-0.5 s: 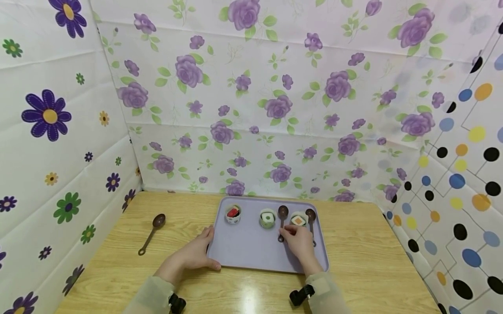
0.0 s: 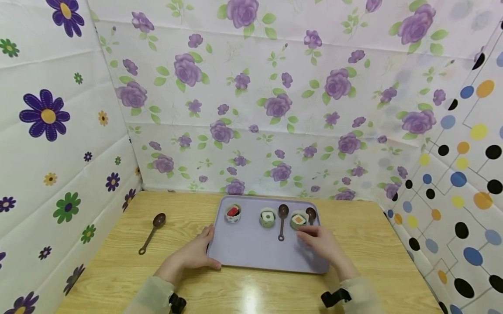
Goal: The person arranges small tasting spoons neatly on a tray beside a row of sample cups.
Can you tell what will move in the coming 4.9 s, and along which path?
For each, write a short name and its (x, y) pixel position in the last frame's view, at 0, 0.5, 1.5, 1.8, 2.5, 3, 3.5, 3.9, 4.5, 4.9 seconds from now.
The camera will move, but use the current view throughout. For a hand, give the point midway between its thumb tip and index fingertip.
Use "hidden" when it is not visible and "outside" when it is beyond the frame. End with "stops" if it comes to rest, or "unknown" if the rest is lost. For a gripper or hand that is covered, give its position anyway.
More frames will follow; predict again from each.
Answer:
right hand: (295, 229) (316, 237) unknown

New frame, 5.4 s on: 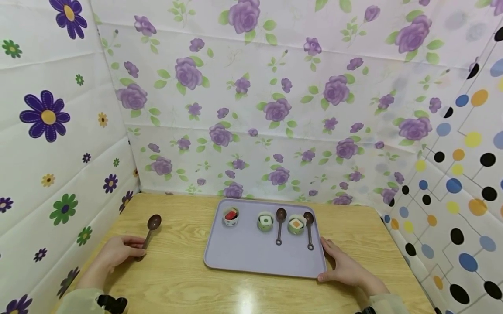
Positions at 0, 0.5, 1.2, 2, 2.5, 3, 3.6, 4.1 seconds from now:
dark brown spoon: (149, 234) (150, 236) (163, 230) (186, 228) (207, 229) (233, 229) (247, 224) (246, 224)
left hand: (147, 243) (148, 244) (162, 239) (185, 237) (206, 238) (230, 237) (245, 230) (245, 229)

